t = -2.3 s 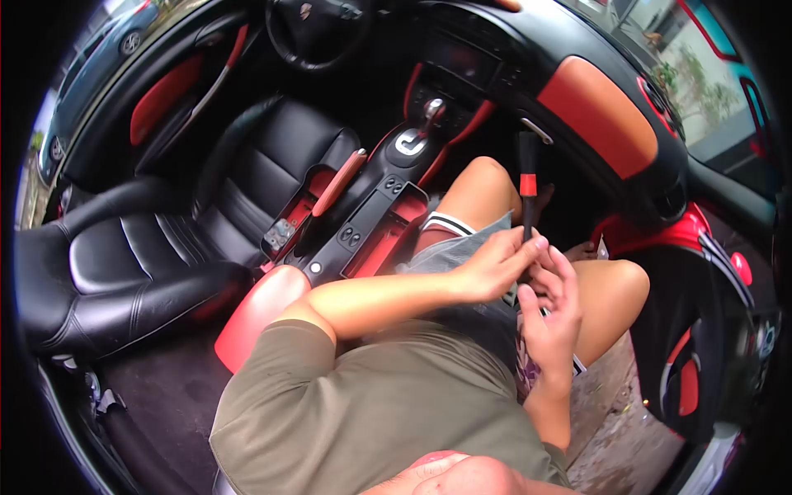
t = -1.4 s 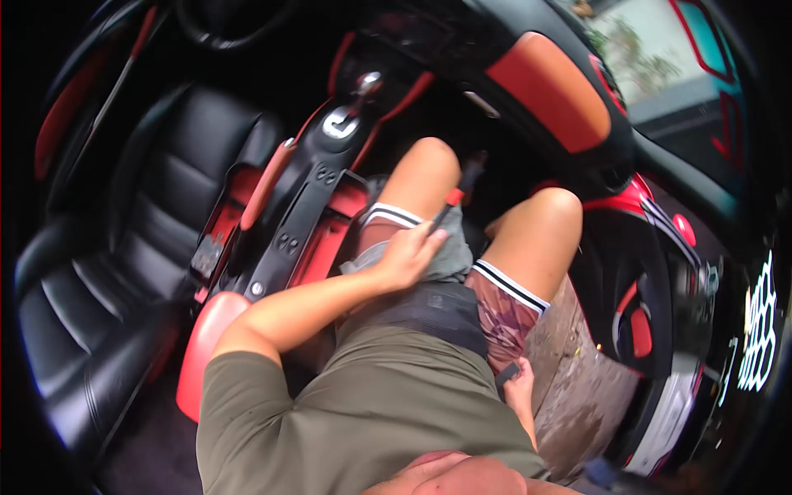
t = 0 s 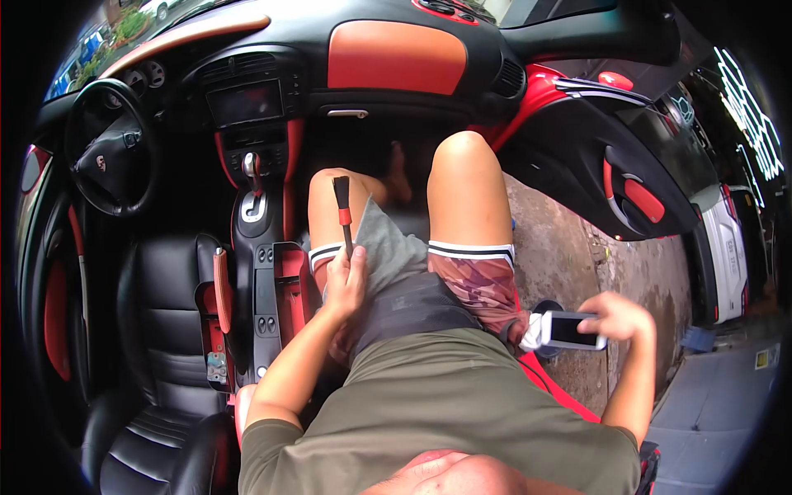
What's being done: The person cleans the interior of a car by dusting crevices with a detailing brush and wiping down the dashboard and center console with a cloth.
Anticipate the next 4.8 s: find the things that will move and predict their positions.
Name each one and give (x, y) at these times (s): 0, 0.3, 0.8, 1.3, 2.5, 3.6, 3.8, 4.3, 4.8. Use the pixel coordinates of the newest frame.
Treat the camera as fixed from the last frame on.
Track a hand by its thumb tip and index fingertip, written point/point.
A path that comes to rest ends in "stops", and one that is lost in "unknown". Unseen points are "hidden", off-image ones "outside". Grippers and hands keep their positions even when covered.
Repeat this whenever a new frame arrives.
black detailing brush with red band: (345, 229) (342, 230) (340, 233) (361, 197) (384, 216) (494, 256) (369, 236) (383, 264) (392, 256)
white smartphone in dark case: (574, 330) (546, 215) (431, 232) (423, 236) (459, 248) (653, 255) (578, 267) (484, 346) (479, 323)
left hand: (358, 248)/(362, 261) (356, 247)/(361, 258) (355, 246)/(359, 260) (396, 232)/(378, 235) (415, 268)/(391, 260) (478, 297)/(479, 289) (390, 290)/(381, 281) (406, 313)/(384, 304) (404, 312)/(390, 297)
right hand: (584, 329)/(585, 323) (544, 244)/(532, 224) (426, 269)/(426, 225) (424, 269)/(420, 230) (492, 225)/(441, 227) (663, 262)/(645, 222) (570, 287)/(558, 246) (493, 360)/(465, 333) (502, 334)/(481, 300)

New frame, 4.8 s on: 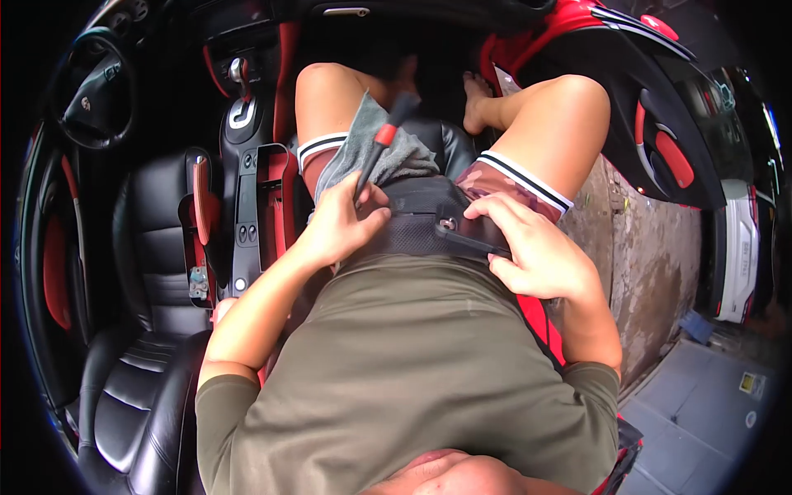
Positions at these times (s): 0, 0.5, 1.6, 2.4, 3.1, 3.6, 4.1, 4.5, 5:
black detailing brush with red band: (376, 152) (391, 149) (355, 178) (317, 165) (443, 115) (370, 136) (476, 52) (547, 33) (562, 34)
gray microfiber cloth: (386, 153) (386, 153) (386, 153) (386, 153) (386, 153) (386, 153) (398, 118) (389, 135) (444, 117)
white smartphone in dark case: (470, 240) (422, 239) (412, 215) (391, 244) hidden hidden hidden hidden hidden
left hand: (385, 218)/(371, 200) (384, 204)/(365, 200) (356, 224)/(336, 227) (343, 218)/(319, 218) (436, 173)/(410, 168) (370, 173)/(363, 191) (427, 130)/(403, 122) (364, 118)/(359, 120) (414, 79)/(434, 87)
right hand: (498, 258)/(475, 212) (450, 268)/(435, 233) (424, 233)/(448, 208) (428, 261)/(419, 250) (412, 194)/(419, 190) (507, 252)/(519, 255) (453, 50)/(458, 41) (535, 20)/(538, 22) (551, 25)/(546, 24)

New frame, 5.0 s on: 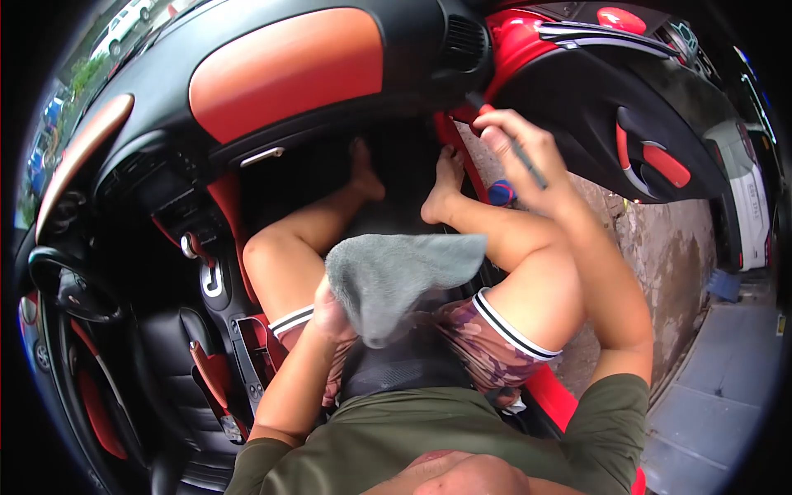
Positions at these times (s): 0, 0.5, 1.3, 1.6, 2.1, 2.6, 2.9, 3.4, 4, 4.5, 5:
black detailing brush with red band: (506, 137) (391, 319) (387, 291) (302, 280) (400, 128) (246, 176) (425, 119) (270, 159) (454, 112) (603, 166) (556, 201)
gray microfiber cloth: (394, 275) (322, 386) (256, 385) (226, 252) (261, 201) (273, 194) (279, 191) (259, 189) (199, 179) (308, 131) (334, 116)
left hand: (343, 264)/(372, 249) (350, 415)/(337, 411) (235, 369)/(233, 360) (214, 261)/(232, 235) (251, 199)/(275, 172) (258, 190)/(275, 174) (264, 189)/(285, 175) (278, 185)/(298, 186) (243, 147)/(227, 150) (337, 140)/(328, 129) (367, 130)/(361, 121)
right hand: (489, 131)/(483, 124) (383, 354)/(388, 325) (383, 296)/(371, 273) (298, 282)/(293, 270) (392, 124)/(391, 112) (237, 175)/(237, 156) (421, 114)/(424, 104) (260, 157)/(264, 135) (459, 110)/(453, 94) (612, 174)/(605, 156) (603, 210)/(581, 198)

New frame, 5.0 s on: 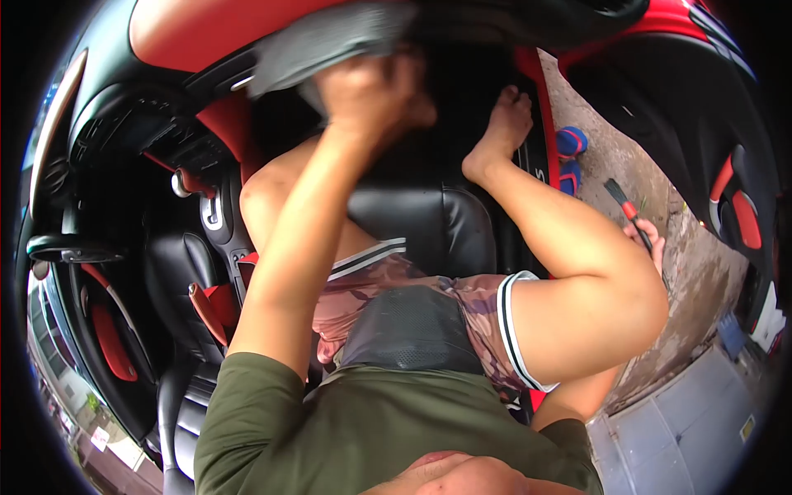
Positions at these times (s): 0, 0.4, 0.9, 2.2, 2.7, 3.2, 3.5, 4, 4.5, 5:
black detailing brush with red band: (640, 230) (657, 265) (654, 254) (672, 265) (545, 85) (628, 120) (657, 198) (653, 193) (650, 206) (625, 199)
gray microfiber cloth: (332, 43) (407, 39) (427, 123) (414, 127) (466, 77) (472, 48) (508, 41) (536, 89) (529, 3) (315, 191)
left hand: (408, 53)/(400, 38) (444, 84)/(438, 68) (377, 87)/(388, 73) (400, 87)/(424, 89) (460, 58)/(476, 65) (542, 72)/(556, 32) (529, 84)/(552, 56) (569, 36)/(599, 17) (536, 63)/(576, 27) (322, 149)/(298, 112)
right hand: (683, 278)/(668, 245) (683, 288)/(668, 256) (676, 265)/(653, 247) (693, 274)/(670, 260) (533, 78)/(540, 52) (621, 99)/(624, 83) (665, 190)/(660, 155) (659, 190)/(656, 156) (656, 202)/(653, 164) (627, 193)/(626, 155)

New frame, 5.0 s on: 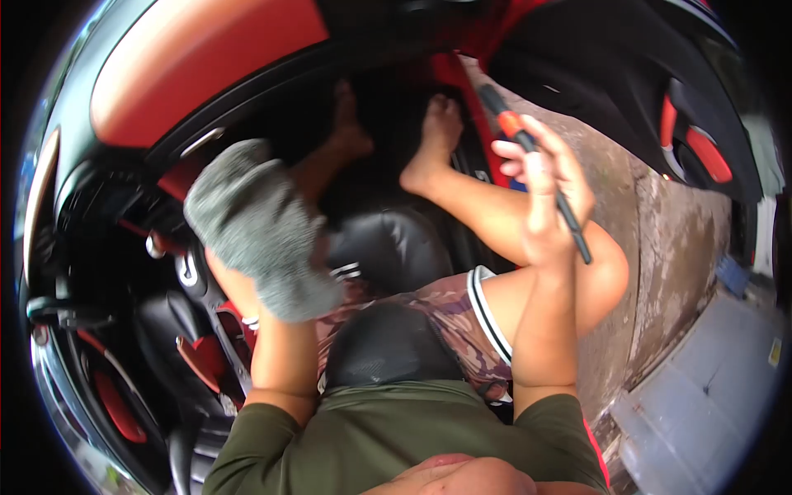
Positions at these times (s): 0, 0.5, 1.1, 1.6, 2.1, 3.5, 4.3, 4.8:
black detailing brush with red band: (535, 161) (513, 151) (517, 147) (461, 154) (285, 224) (304, 219) (320, 215) (211, 244)
gray microfiber cloth: (260, 225) (219, 136) (231, 130) (201, 109) (235, 222) (157, 171) (106, 192) (105, 208)
left hand: (258, 188)/(237, 162) (253, 105)/(215, 105) (237, 116)/(208, 111) (280, 87)/(256, 73) (220, 211)/(223, 176) (174, 164)/(154, 149) (78, 199)/(62, 196) (115, 197)/(86, 188)
right hand: (532, 154)/(526, 120) (513, 145)/(504, 116) (518, 145)/(509, 112) (462, 158)/(456, 118) (280, 224)/(268, 204) (296, 219)/(291, 197) (312, 215)/(309, 192) (212, 262)/(210, 229)

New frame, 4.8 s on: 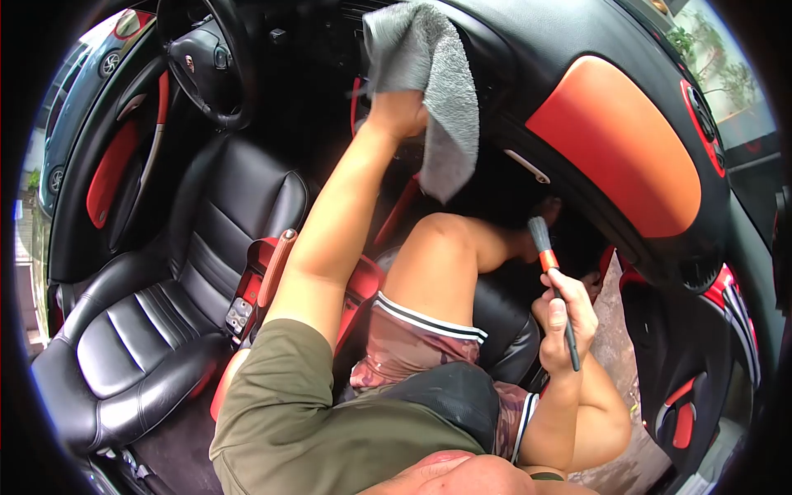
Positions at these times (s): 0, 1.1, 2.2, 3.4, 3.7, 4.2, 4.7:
black detailing brush with red band: (556, 286) (566, 447) hidden (423, 115) (425, 34) (370, 40) (396, 45)
gray microfiber cloth: (433, 80) (387, 68) (412, 109) (422, 131) (432, 113) (427, 115) (402, 120)
left hand: (458, 96)/(443, 41) (388, 78)/(375, 82) (417, 104)/(409, 101) (469, 112)/(461, 83) (443, 83)/(434, 80) (441, 89)/(433, 80) (420, 91)/(414, 83)
right hand: (556, 302)/(554, 272) (578, 447)/(575, 445) (523, 439)/(518, 442) (393, 107)/(402, 93) (402, 35)/(426, 36) (354, 44)/(371, 41) (379, 43)/(393, 40)

